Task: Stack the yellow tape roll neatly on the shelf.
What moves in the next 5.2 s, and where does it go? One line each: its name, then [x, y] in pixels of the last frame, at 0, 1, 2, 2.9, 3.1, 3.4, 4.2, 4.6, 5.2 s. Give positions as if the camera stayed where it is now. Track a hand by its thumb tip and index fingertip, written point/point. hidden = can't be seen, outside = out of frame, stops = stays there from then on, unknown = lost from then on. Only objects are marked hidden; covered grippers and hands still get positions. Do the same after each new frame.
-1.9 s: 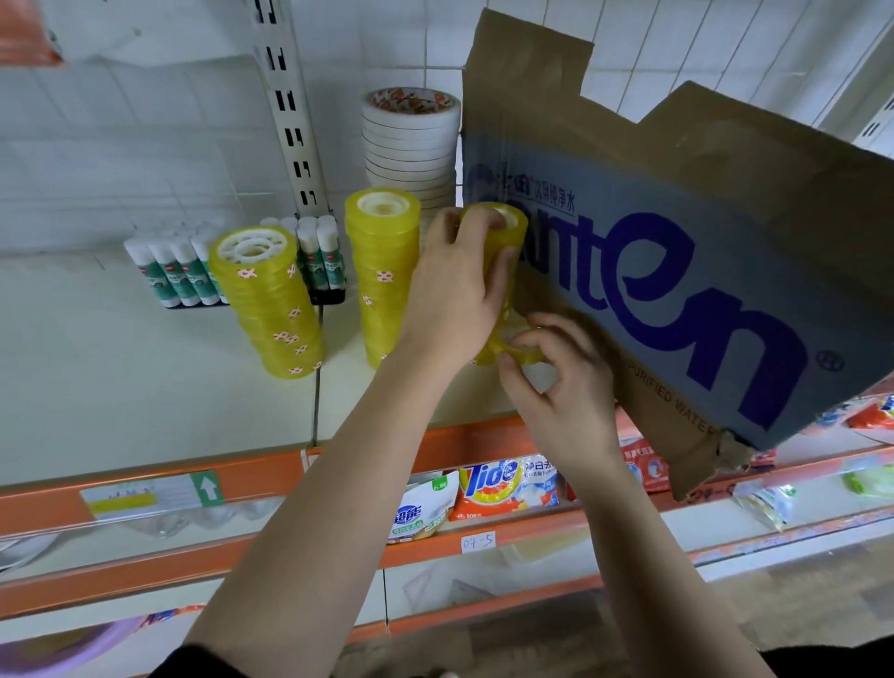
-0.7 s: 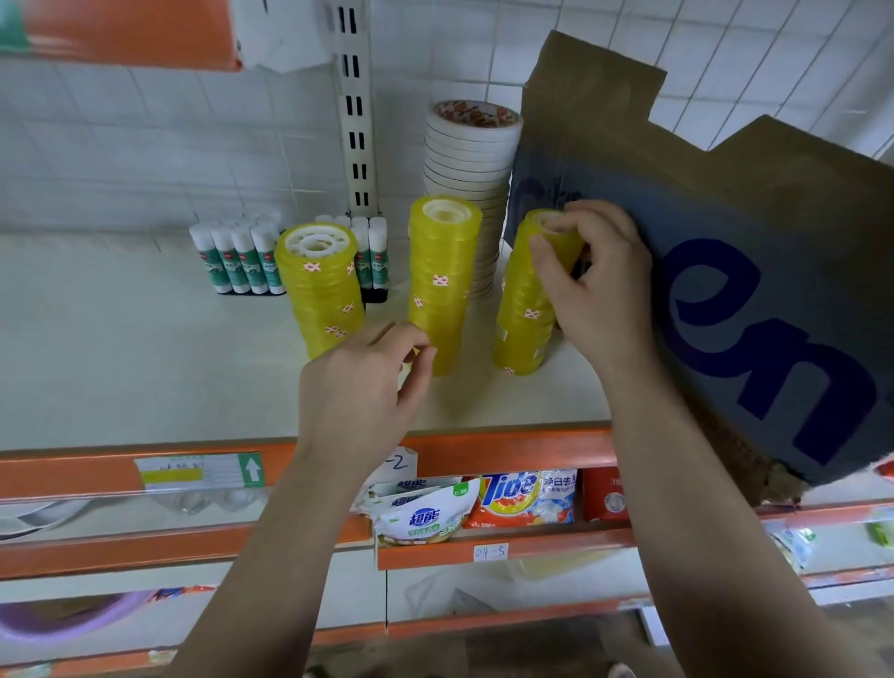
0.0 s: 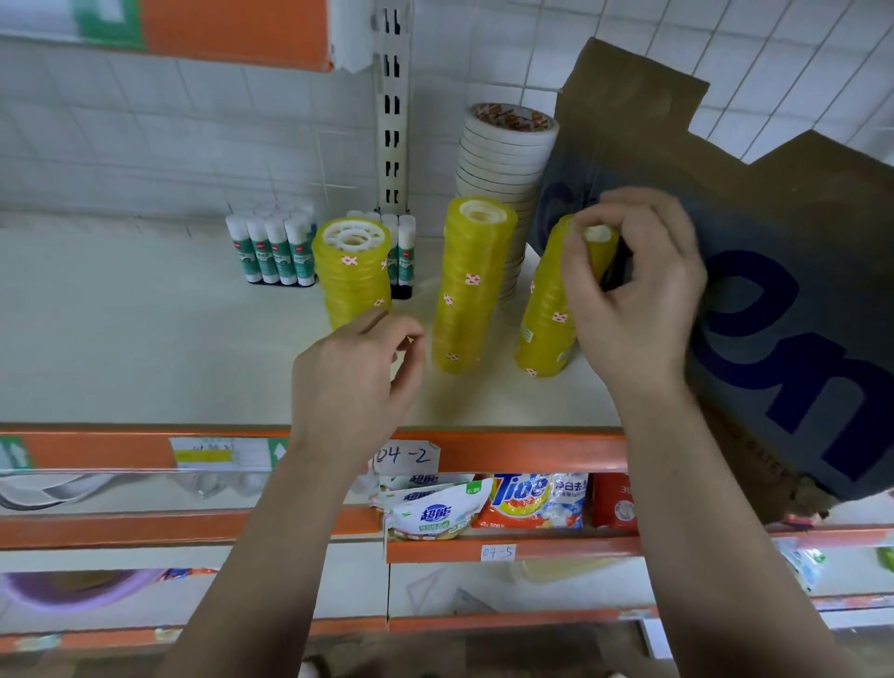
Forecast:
yellow tape roll: hidden outside outside outside outside outside [321, 213] [322, 222] [318, 220]
yellow tape roll: hidden outside outside outside outside outside [204, 299] [220, 301] [230, 301]
left hand: [414, 335]/[417, 343] outside outside outside outside outside [234, 321]/[231, 312] [248, 320]/[243, 315] [256, 321]/[251, 316]
right hand: [581, 230]/[582, 224] outside outside outside outside [23, 301]/[60, 288] [348, 243]/[360, 226] [337, 253]/[357, 232] [336, 251]/[355, 233]

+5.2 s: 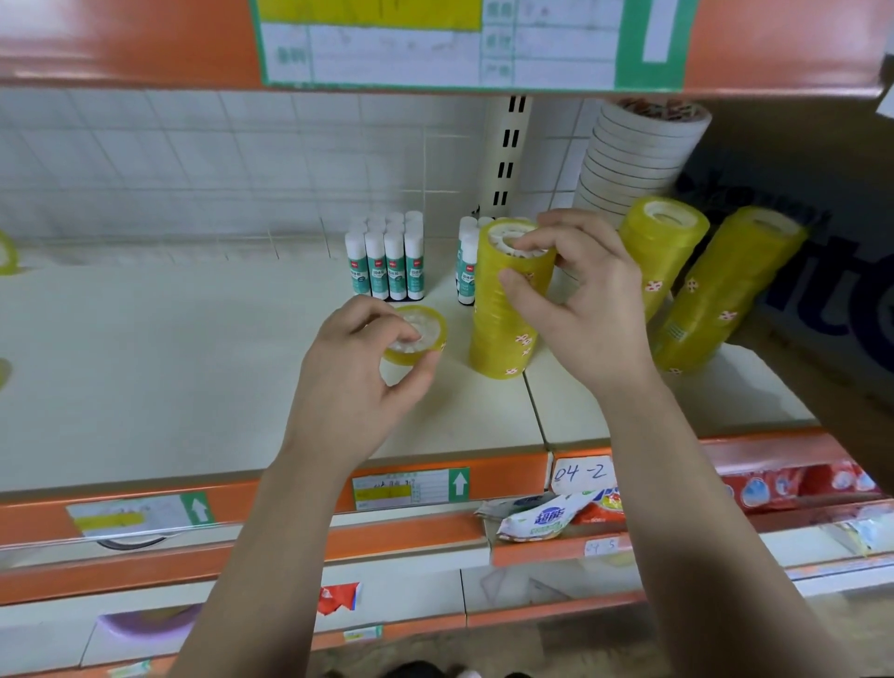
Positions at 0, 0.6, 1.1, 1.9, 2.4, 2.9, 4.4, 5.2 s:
yellow tape roll: [413, 333] [415, 333] [414, 334] [524, 211] [526, 237] [526, 236] hidden hidden
left hand: [431, 350]/[412, 343] [434, 353]/[414, 344] [433, 352]/[415, 345] [539, 235]/[513, 224] [538, 258]/[526, 238] [539, 256]/[523, 244] outside outside
right hand: [511, 269]/[523, 248] [506, 273]/[519, 249] [503, 275]/[518, 249] [554, 319]/[571, 281] [542, 357]/[538, 347] [546, 363]/[542, 355] outside/[5, 392] outside

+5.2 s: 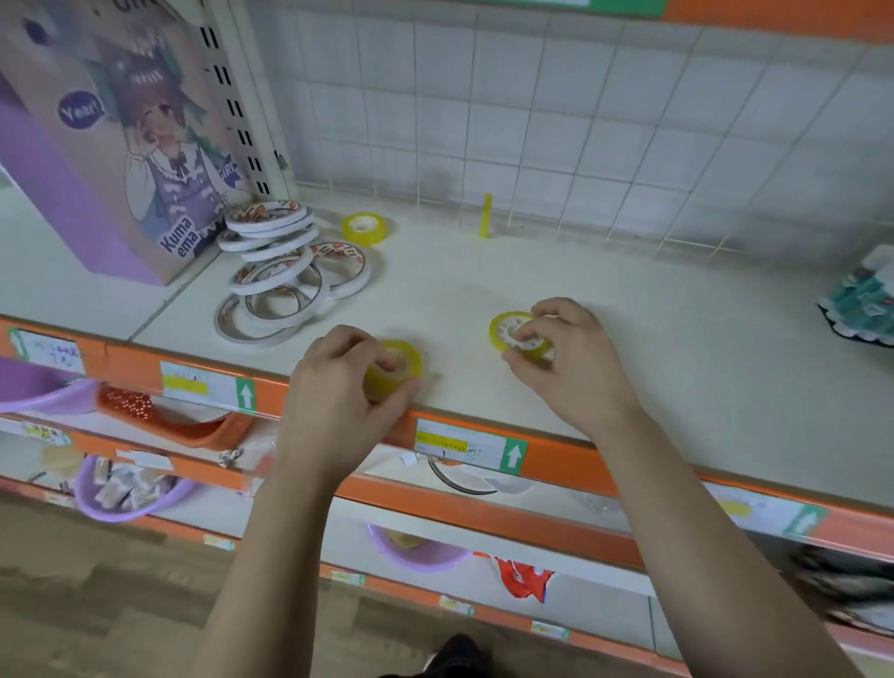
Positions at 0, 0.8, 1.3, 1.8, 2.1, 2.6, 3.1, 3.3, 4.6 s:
yellow tape roll: [518, 334] [715, 320] outside outside outside outside outside stops
yellow tape roll: [391, 366] [580, 333] outside outside outside outside outside outside outside
left hand: [415, 378]/[391, 372] [586, 354]/[558, 352] outside/[879, 396] outside outside outside outside outside outside
right hand: [510, 356]/[518, 344] [704, 339]/[709, 331] outside outside outside outside outside outside outside

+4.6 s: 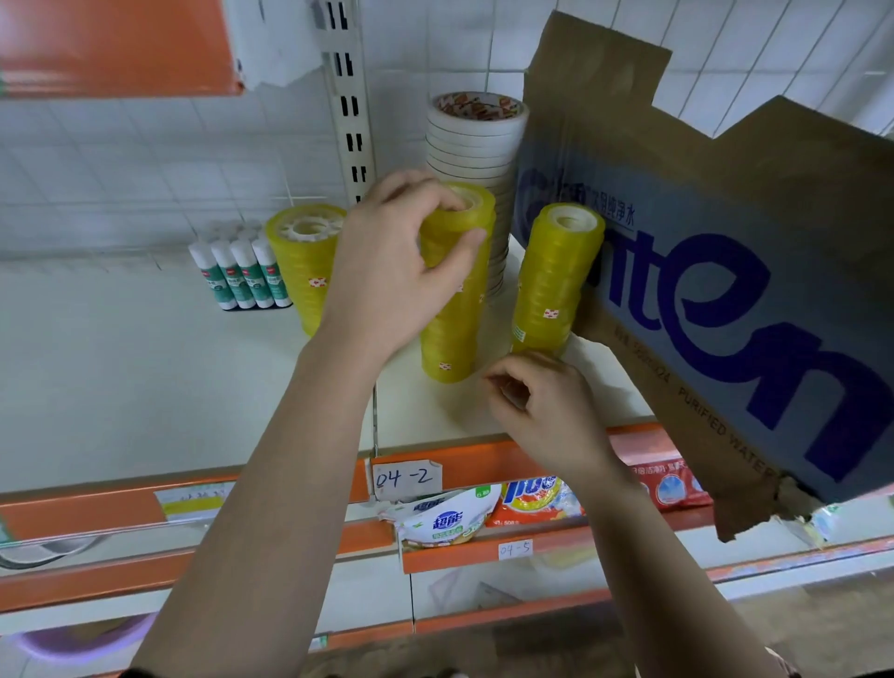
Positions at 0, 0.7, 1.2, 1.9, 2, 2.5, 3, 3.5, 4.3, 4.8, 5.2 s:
yellow tape roll: [458, 207] [576, 196] [574, 208] stops
left hand: [480, 228]/[463, 210] [591, 210]/[581, 181] [585, 222]/[573, 187] [596, 227]/[580, 195] [596, 227]/[578, 198] [595, 218]/[579, 186] [421, 196]/[415, 205] outside outside outside outside
right hand: [492, 383]/[482, 384] [512, 380]/[507, 383] [509, 382]/[503, 384] [510, 381]/[504, 385] [509, 380]/[504, 383] [507, 383]/[505, 386] [464, 379]/[461, 382] [123, 397]/[119, 402] outside outside outside

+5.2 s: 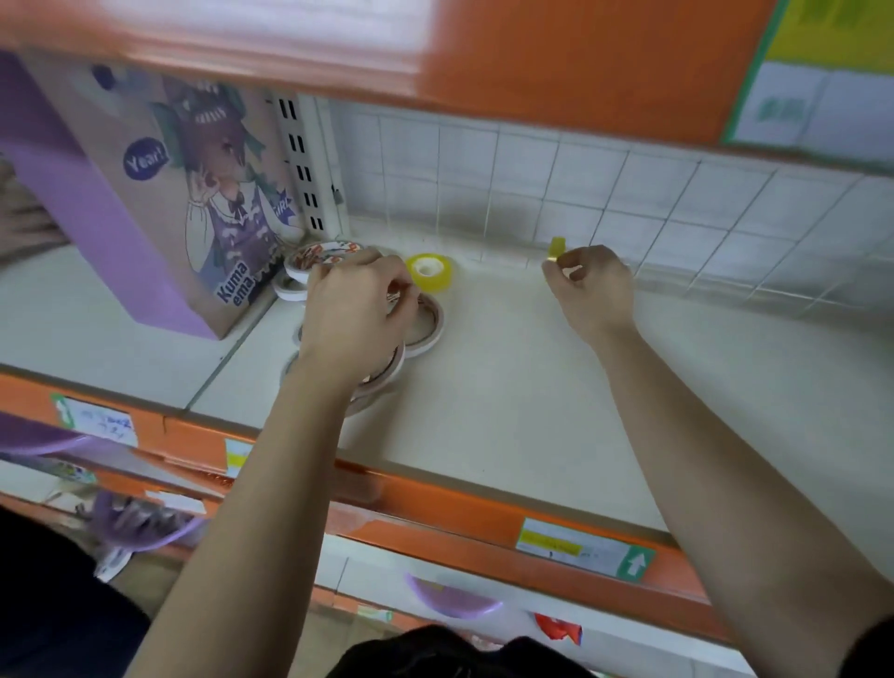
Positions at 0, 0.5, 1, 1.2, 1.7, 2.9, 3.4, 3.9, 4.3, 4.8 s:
yellow tape roll: [556, 252] [566, 279] [575, 292] [587, 295] [761, 361] outside outside outside outside outside
yellow tape roll: [429, 271] [439, 270] [447, 272] [459, 275] [641, 330] outside outside outside outside outside
left hand: [411, 287]/[407, 294] [446, 278]/[435, 270] [448, 287]/[437, 276] [463, 291]/[453, 278] [663, 363]/[629, 340] outside outside outside outside outside
right hand: [550, 262]/[554, 272] [546, 295]/[561, 300] [556, 311]/[569, 307] [566, 311]/[579, 307] [736, 376]/[746, 374] outside outside outside outside outside

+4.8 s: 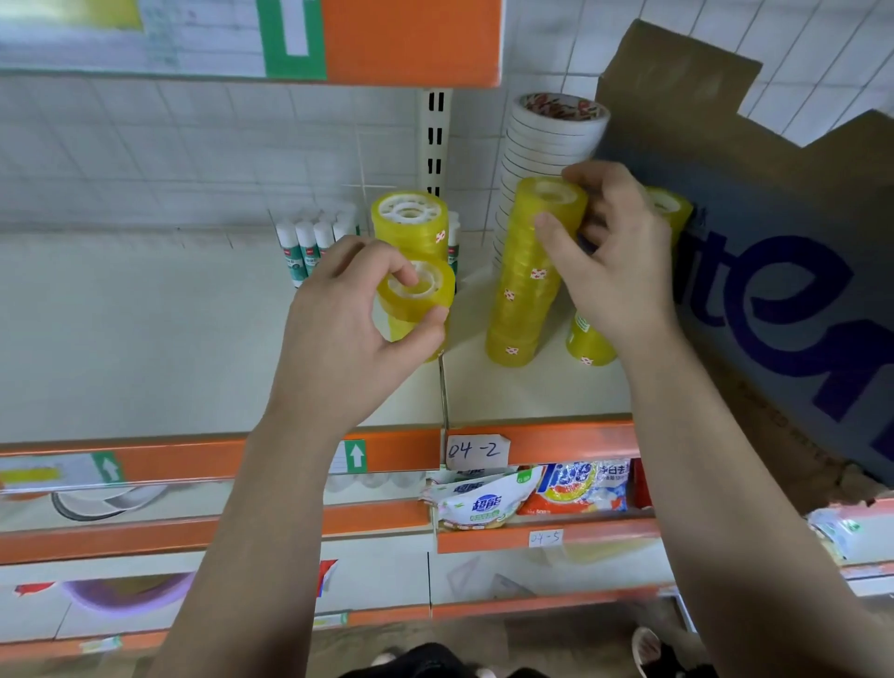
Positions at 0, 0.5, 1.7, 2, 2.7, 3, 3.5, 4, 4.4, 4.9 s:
yellow tape roll: [416, 285] [582, 200] [668, 191] [668, 190] [664, 191] [664, 191] hidden hidden hidden hidden
left hand: [440, 308]/[412, 286] [611, 226]/[574, 190] [687, 217]/[668, 172] [679, 217]/[666, 172] [483, 235]/[469, 213] [221, 319]/[219, 312] outside outside outside outside
right hand: [540, 212]/[562, 175] [595, 320]/[592, 325] [567, 359]/[562, 364] [566, 360]/[561, 362] [548, 313]/[543, 303] [379, 299]/[375, 291] outside outside outside outside

